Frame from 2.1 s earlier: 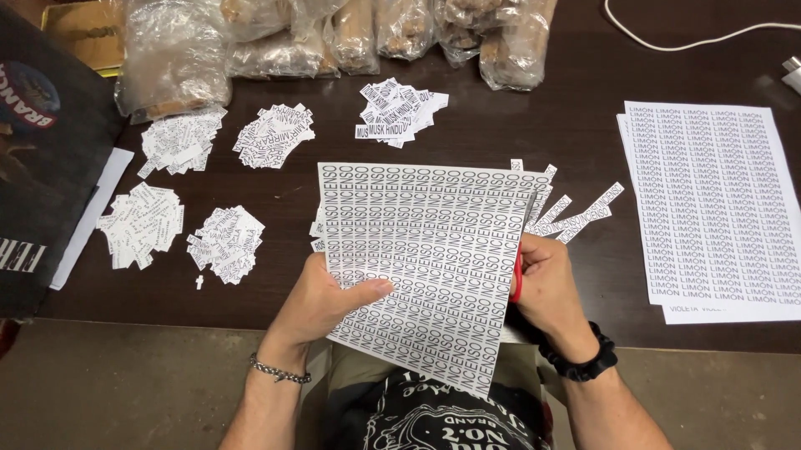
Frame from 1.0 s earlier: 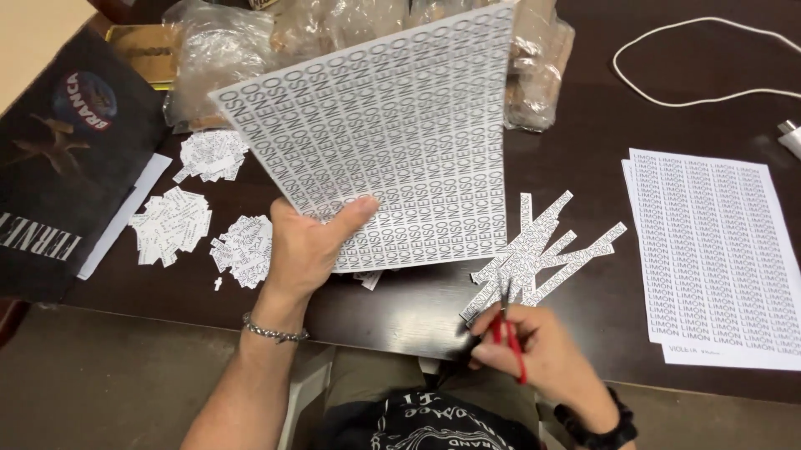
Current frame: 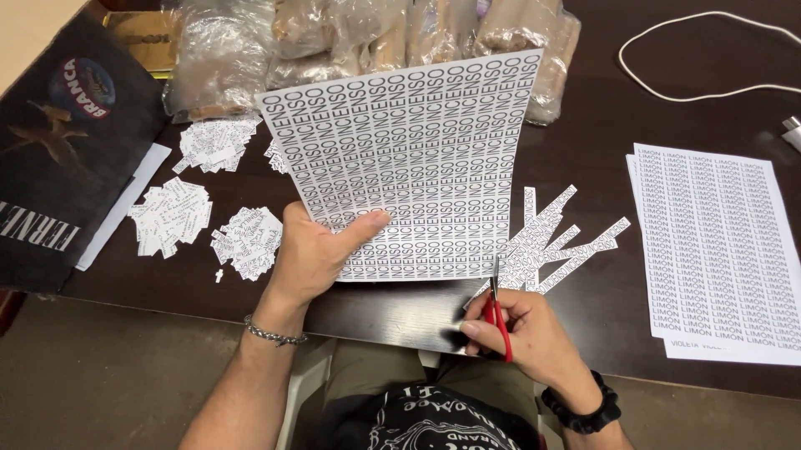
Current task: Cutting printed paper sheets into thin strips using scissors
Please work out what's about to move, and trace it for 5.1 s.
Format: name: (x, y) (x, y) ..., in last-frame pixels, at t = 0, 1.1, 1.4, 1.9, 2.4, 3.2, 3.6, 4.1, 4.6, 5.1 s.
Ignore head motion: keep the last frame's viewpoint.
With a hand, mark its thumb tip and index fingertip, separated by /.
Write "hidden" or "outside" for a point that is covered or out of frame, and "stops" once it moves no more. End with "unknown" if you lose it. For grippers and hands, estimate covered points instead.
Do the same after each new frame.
paper sheet printed INCIENSO: (407, 175) (427, 213) (426, 215) (438, 224) (447, 242) (452, 257) (450, 260) (448, 267) (450, 273) (403, 162)
red-handled scissors: (494, 306) (507, 299) (507, 305) (514, 298) (525, 289) (536, 277) (532, 289) (534, 280) (538, 272) (544, 257)
left hand: (381, 215)/(313, 258) (397, 233)/(393, 205) (400, 235)/(346, 258) (406, 245)/(401, 220) (418, 255)/(410, 239) (420, 270)/(417, 248) (408, 280)/(406, 266) (415, 281)/(412, 269) (420, 277)/(415, 268) (393, 214)/(373, 219)
right hand: (462, 327)/(464, 330) (466, 311)/(480, 330) (466, 310)/(481, 331) (484, 313)/(474, 322) (471, 303)/(487, 303) (483, 287)/(500, 292) (479, 277)/(490, 274) (482, 271)/(493, 265) (482, 256)/(495, 257) (505, 277)/(499, 281)

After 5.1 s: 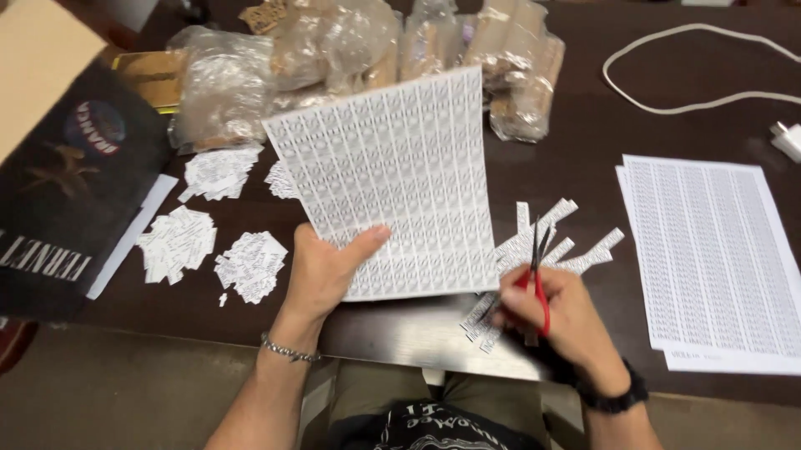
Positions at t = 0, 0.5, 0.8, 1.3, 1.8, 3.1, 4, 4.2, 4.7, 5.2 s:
paper sheet printed INCIENSO: (394, 188) (411, 188) (407, 188) (407, 187) (414, 194) (434, 240) (436, 254) (440, 264) (440, 273) (434, 283)
red-handled scissors: (534, 275) (493, 315) (491, 314) (490, 314) (493, 311) (505, 314) (504, 320) (509, 308) stops
left hand: (386, 238)/(367, 243) (394, 225)/(331, 265) (395, 225)/(328, 262) (394, 226)/(335, 271) (400, 230)/(393, 205) (412, 259)/(408, 236) (418, 272)/(409, 267) (420, 279)/(412, 267) (418, 294)/(414, 277) (418, 302)/(397, 287)
right hand: (497, 296)/(493, 300) (462, 335)/(463, 337) (459, 336)/(462, 338) (461, 333)/(462, 339) (458, 327)/(468, 341) (465, 327)/(462, 325) (474, 319)/(492, 332) (465, 313)/(459, 293) (459, 307)/(470, 298) (462, 304)/(474, 304)

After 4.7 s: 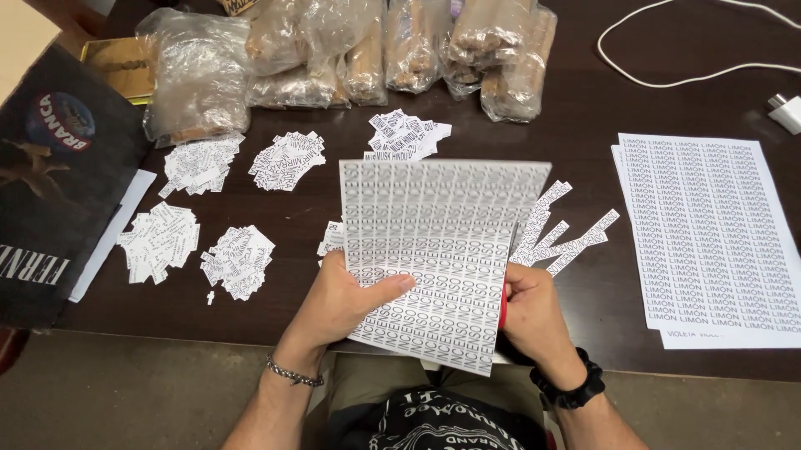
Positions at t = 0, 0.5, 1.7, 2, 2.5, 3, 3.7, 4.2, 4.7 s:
paper sheet printed INCIENSO: (432, 260) (426, 270) (426, 289) (428, 288) (368, 160) (384, 178) (393, 186) (401, 195) (407, 205)
red-handled scissors: (507, 288) (502, 287) (504, 279) (509, 273) (485, 300) (467, 300) (470, 297) (474, 301) (475, 308)
left hand: (410, 282)/(405, 265) (410, 290)/(389, 276) (408, 309)/(361, 292) (408, 310)/(355, 296) (363, 206)/(358, 217) (376, 216)/(311, 259) (379, 221)/(376, 201) (390, 226)/(334, 262) (388, 233)/(387, 215)
right hand: (452, 293)/(464, 283) (456, 290)/(469, 289) (475, 281)/(476, 292) (474, 270)/(467, 255) (457, 324)/(455, 322) (436, 322)/(440, 325) (435, 313)/(445, 327) (437, 308)/(454, 333) (439, 311)/(452, 339)

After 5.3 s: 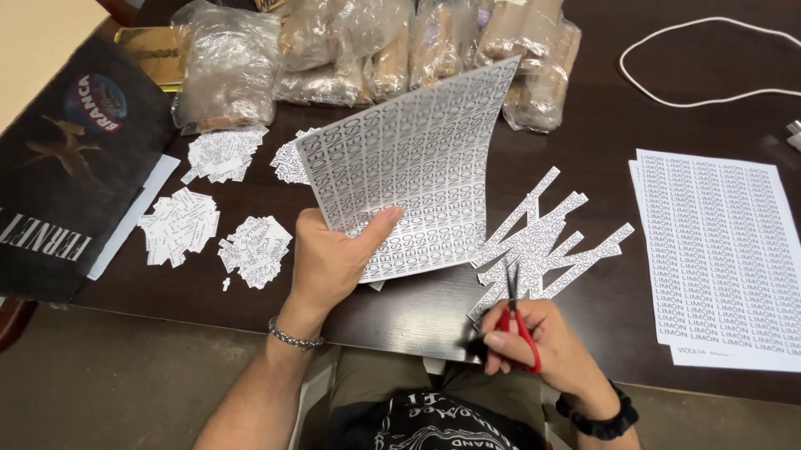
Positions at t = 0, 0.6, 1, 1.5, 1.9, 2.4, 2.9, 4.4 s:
paper sheet printed INCIENSO: (407, 181) (441, 218) (439, 231) (440, 222) (446, 237) (450, 246) (453, 254) (448, 281)
red-handled scissors: (513, 312) (504, 300) (503, 296) (501, 305) (508, 295) (512, 291) (517, 289) (516, 296)
left hand: (397, 212)/(391, 220) (422, 242)/(403, 260) (423, 246)/(419, 233) (424, 246)/(398, 265) (430, 256)/(424, 246) (435, 263)/(429, 251) (444, 273)/(425, 275) (444, 226)/(428, 230)
right hand: (486, 337)/(481, 343) (466, 319)/(476, 336) (465, 315)/(468, 323) (465, 314)/(474, 332) (468, 317)/(463, 311) (470, 308)/(464, 295) (460, 304)/(470, 291) (468, 303)/(477, 296)

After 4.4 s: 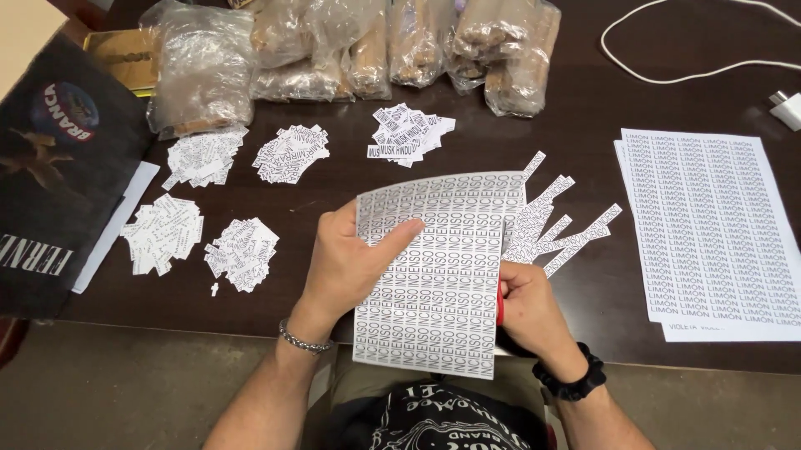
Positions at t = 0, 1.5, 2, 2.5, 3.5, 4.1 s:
paper sheet printed INCIENSO: (431, 275) (423, 278) (462, 219) (404, 125) (404, 143) (406, 146)
red-handled scissors: (502, 285) (531, 229) (565, 231) (473, 286) stops
left hand: (423, 220)/(408, 224) (425, 225)/(408, 221) (449, 260)/(430, 235) (398, 185)/(369, 147) (397, 199)/(371, 159) (400, 203)/(375, 163)
right hand: (454, 295)/(464, 287) (490, 234)/(492, 245) (509, 230)/(525, 216) (444, 310)/(439, 301) (448, 302)/(443, 296) (444, 297)/(447, 305)

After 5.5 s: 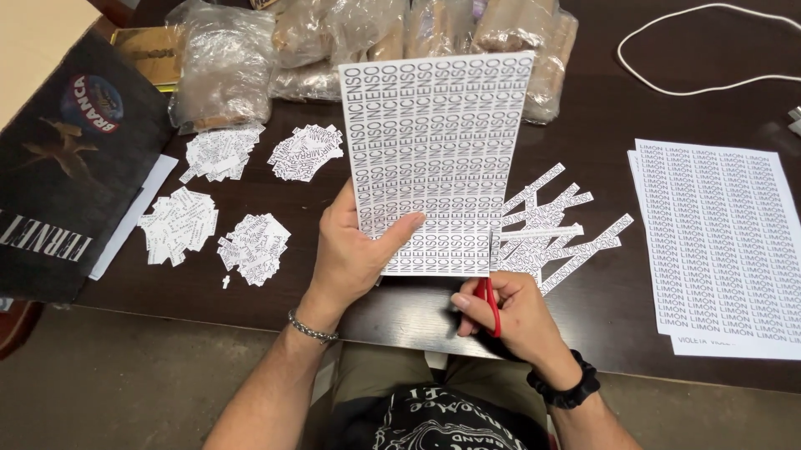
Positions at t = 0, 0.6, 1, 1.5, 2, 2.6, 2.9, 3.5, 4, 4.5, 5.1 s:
paper sheet printed INCIENSO: (433, 170) (444, 178) (452, 188) (462, 201) (463, 214) (461, 223) (453, 233) (455, 254) (454, 270) (453, 282) (452, 251)
red-handled scissors: (488, 285) (496, 278) (505, 274) (509, 270) (515, 263) (516, 259) (514, 261) (517, 260) (522, 256) (524, 261) (551, 235)
left hand: (425, 217)/(404, 183) (429, 224)/(410, 186) (435, 229)/(418, 191) (439, 239)/(422, 199) (441, 250)/(426, 208) (439, 259)/(428, 218) (435, 255)/(423, 212) (450, 214)/(438, 186) (449, 223)/(437, 191) (453, 236)/(439, 200) (452, 217)/(435, 185)
right hand: (451, 301)/(455, 307) (460, 292)/(465, 301) (462, 289)/(467, 289) (456, 294)/(469, 282) (458, 280)/(470, 268) (459, 269)/(473, 262) (463, 281)/(472, 267) (463, 271)/(470, 267) (465, 266)/(479, 266) (463, 262)/(475, 261) (500, 250)/(507, 228)

